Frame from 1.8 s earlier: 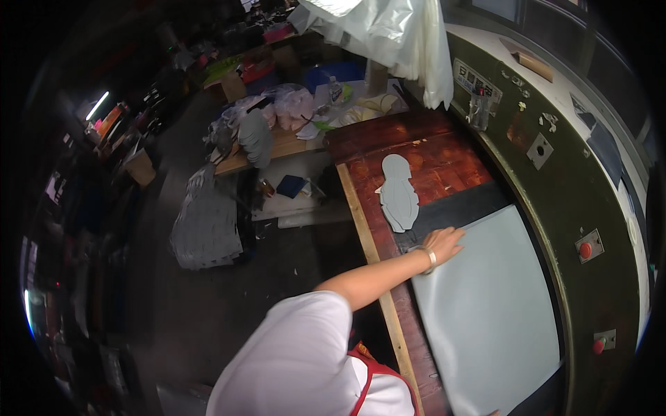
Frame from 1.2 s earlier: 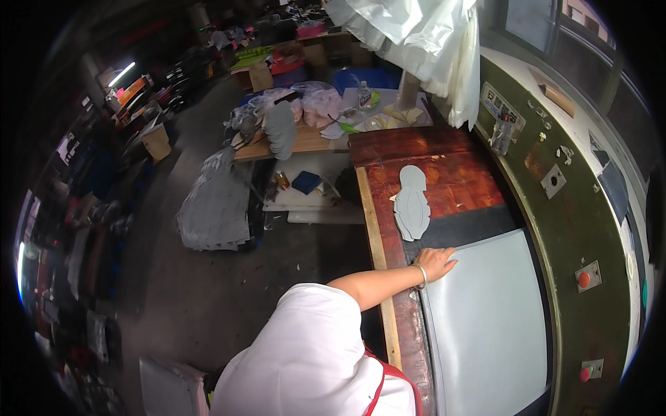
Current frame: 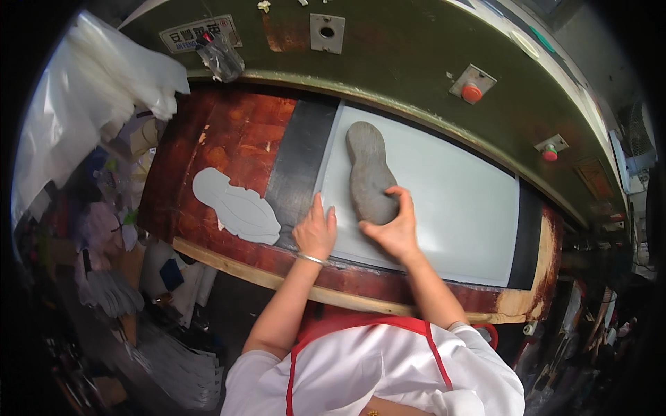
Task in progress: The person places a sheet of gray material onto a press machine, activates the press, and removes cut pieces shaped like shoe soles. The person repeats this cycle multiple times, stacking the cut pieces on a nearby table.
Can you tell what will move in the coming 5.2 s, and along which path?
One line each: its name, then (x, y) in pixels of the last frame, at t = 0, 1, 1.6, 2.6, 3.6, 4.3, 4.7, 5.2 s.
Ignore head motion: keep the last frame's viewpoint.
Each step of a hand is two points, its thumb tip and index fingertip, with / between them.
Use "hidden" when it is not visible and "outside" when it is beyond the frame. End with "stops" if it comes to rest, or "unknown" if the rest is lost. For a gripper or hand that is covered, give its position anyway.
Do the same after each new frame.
gray material sheet: (432, 203) (407, 170) stops
sole-shaped cutting die: (370, 174) hidden (366, 112) (383, 154) (398, 128) (387, 140) (419, 159) (440, 135)
sliding wooden press table: (364, 281) (360, 137) (362, 163) (353, 246) (393, 156) (366, 222) (364, 268) (378, 235)
left hand: (330, 210)/(316, 193) (350, 124)/(345, 130) (348, 151)/(343, 153) (316, 233)/(311, 237) (333, 140)/(328, 146) (316, 210)/(312, 216) (310, 252)/(305, 256) (316, 213)/(312, 219)
right hand: (367, 224)/(389, 192) (513, 133)/(534, 140) (458, 162)/(458, 162) (381, 198)/(400, 153) (485, 149)/(515, 152) (379, 175)/(398, 140) (415, 212)/(435, 179) (441, 169)/(475, 149)

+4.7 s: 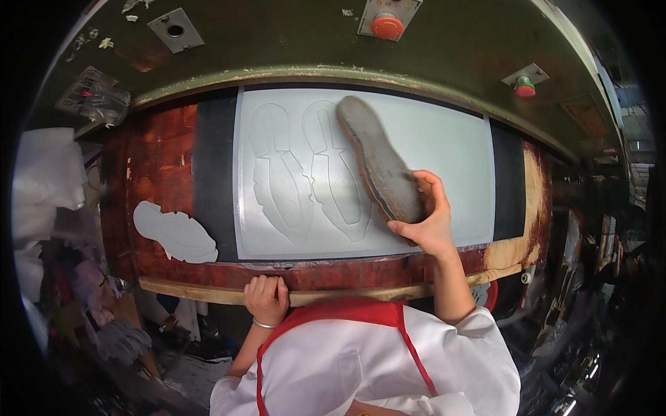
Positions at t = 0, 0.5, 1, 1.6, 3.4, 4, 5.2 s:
sole-shaped cutting die: (381, 161) (409, 117) (409, 117) (409, 117) hidden hidden (450, 203)
sliding wooden press table: (343, 276) (351, 239) (373, 143) (373, 178) (350, 132) (346, 156) (394, 287)
left hand: (281, 279)/(277, 284) (274, 237)/(271, 245) (264, 145)/(261, 154) (262, 177)/(259, 187) (309, 124)/(303, 128) (311, 141)/(306, 146) (243, 249)/(238, 256)
right hand: (387, 223)/(407, 173) (414, 150)/(458, 117) (499, 87)/(537, 103) (430, 191)/(432, 194) (525, 89)/(551, 98) (457, 156)/(462, 149) (426, 254)/(456, 230)

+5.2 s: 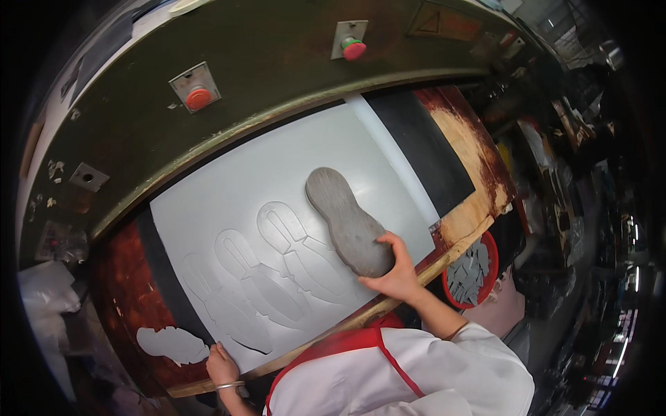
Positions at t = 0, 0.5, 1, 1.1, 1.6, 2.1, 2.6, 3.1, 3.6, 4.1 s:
gray material sheet: (291, 229) (291, 227) (277, 208) (272, 197) (264, 182) (243, 185) (248, 241) (281, 280) (306, 247) (319, 235)
sole-shaped cutting die: (349, 222) (364, 166) (462, 186) stops
sliding wooden press table: (349, 324) (349, 324) (309, 262) (300, 239) (273, 221) (242, 238) (268, 297) (372, 316) stops
left hand: (218, 342)/(220, 349) (219, 343)/(220, 345) (193, 299)/(185, 297) (186, 283)/(179, 280) (174, 245)/(177, 249) (194, 237)/(193, 240) (227, 312)/(219, 309) (250, 365)/(243, 362) (219, 347)/(205, 339) (386, 239)/(393, 217)
right hand: (365, 275)/(381, 238) (377, 213)/(397, 173) (358, 115)/(395, 85) (351, 73)/(395, 52) (376, 117)/(397, 101) (354, 183)/(358, 172) (361, 178)/(375, 147) (422, 179)/(434, 155) (436, 220)/(440, 195) (417, 219)/(414, 201)

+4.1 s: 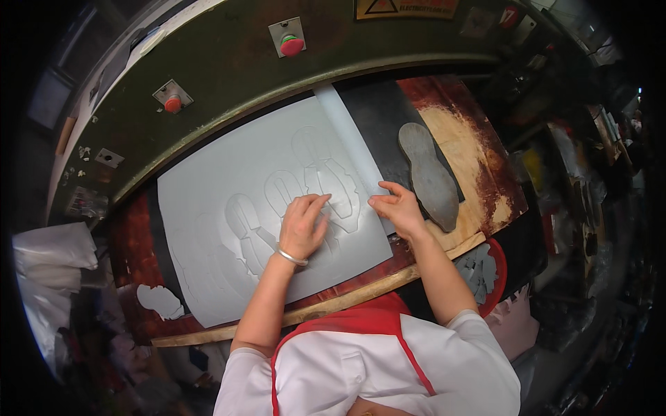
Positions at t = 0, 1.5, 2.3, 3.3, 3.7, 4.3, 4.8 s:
gray material sheet: (271, 208) (272, 215) (268, 225) (254, 228) (259, 219) (253, 234) (227, 246)
bunch of gray cut sole pieces: (333, 187) (220, 91) (173, 117) (110, 162) (231, 278) (93, 189) (195, 289)
left hand: (324, 218)/(328, 197) (218, 124)/(222, 107) (157, 129)/(156, 119) (115, 175)/(114, 167) (238, 303)/(238, 283) (93, 207)/(86, 203) (207, 307)/(204, 293)
right hand: (367, 204)/(375, 187) (368, 268)/(367, 251) (351, 261)/(338, 252) (302, 295)/(301, 270) (260, 302)/(257, 282) (266, 302)/(261, 290) (230, 319)/(224, 300)

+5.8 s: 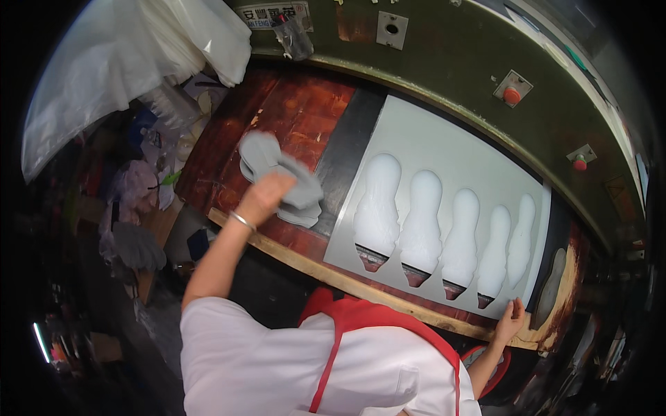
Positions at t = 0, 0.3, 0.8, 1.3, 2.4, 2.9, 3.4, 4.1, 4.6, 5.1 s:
gray material sheet: (442, 203) (446, 205) (471, 244) (436, 215) (458, 216) (461, 185) (454, 136) (453, 180) (463, 186) (460, 185)
sole-shaped cutting die: (549, 288) (549, 288) (549, 288) (549, 286) (409, 182) (432, 146) (432, 146) (432, 146) (429, 160) (436, 175)
sliding wooden press table: (395, 291) (395, 291) (395, 291) (395, 291) (395, 291) (409, 230) (431, 157) (425, 227) (426, 239) (428, 222)
bunch of gray cut sole pieces: (283, 177) (334, 133) stops
left hand: (278, 185)/(292, 174) (310, 247)/(309, 224) (297, 242)/(287, 234) (318, 193)/(312, 185) (373, 216)/(371, 197) (390, 194)/(380, 189) (415, 131)/(405, 137) (380, 196)/(366, 189) (361, 221)/(351, 214) (367, 204)/(357, 197)
right hand: (511, 303)/(515, 298) (515, 304)/(524, 302) (485, 351)/(484, 355) (519, 309)/(542, 301) (395, 229)/(424, 198) (583, 200)/(596, 215) unknown

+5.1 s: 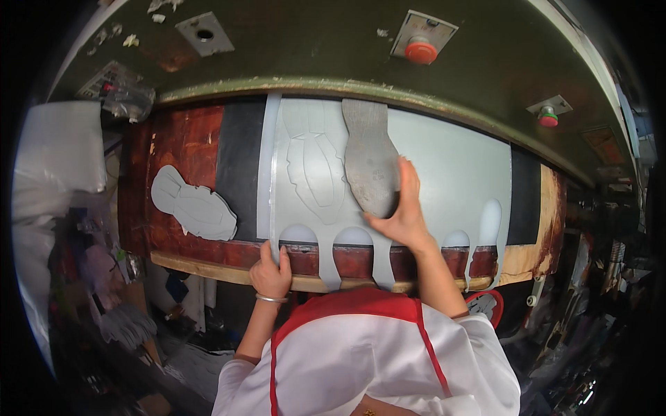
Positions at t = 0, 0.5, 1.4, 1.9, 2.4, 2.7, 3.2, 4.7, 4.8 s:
gray material sheet: (395, 177) (386, 133) (400, 175) (389, 201) (394, 192) (382, 158) (407, 143) (386, 220) (383, 209)
sole-shaped cutting die: (370, 156) (366, 152) (366, 152) (415, 182) (418, 163) (418, 163) (418, 163) (454, 184) (455, 175)
sliding wooden press table: (352, 266) (378, 138) (368, 244) (355, 301) (368, 261) (379, 183) (418, 174) (420, 309) (421, 281)
left hand: (284, 248)/(271, 242) (280, 149)/(273, 150) (274, 225)/(268, 228) (279, 284)/(269, 278) (272, 247)/(262, 241) (271, 177)/(261, 176) (270, 153)/(261, 155) (244, 290)/(252, 301) (241, 265)/(250, 278)
right hand: (382, 205)/(414, 156) (533, 103)/(561, 124) (418, 184)/(447, 151) (418, 249)/(444, 195) (457, 176)/(501, 144) (534, 97)/(569, 117) (473, 169)/(481, 172) (455, 227)/(497, 188) (471, 189)/(513, 161)

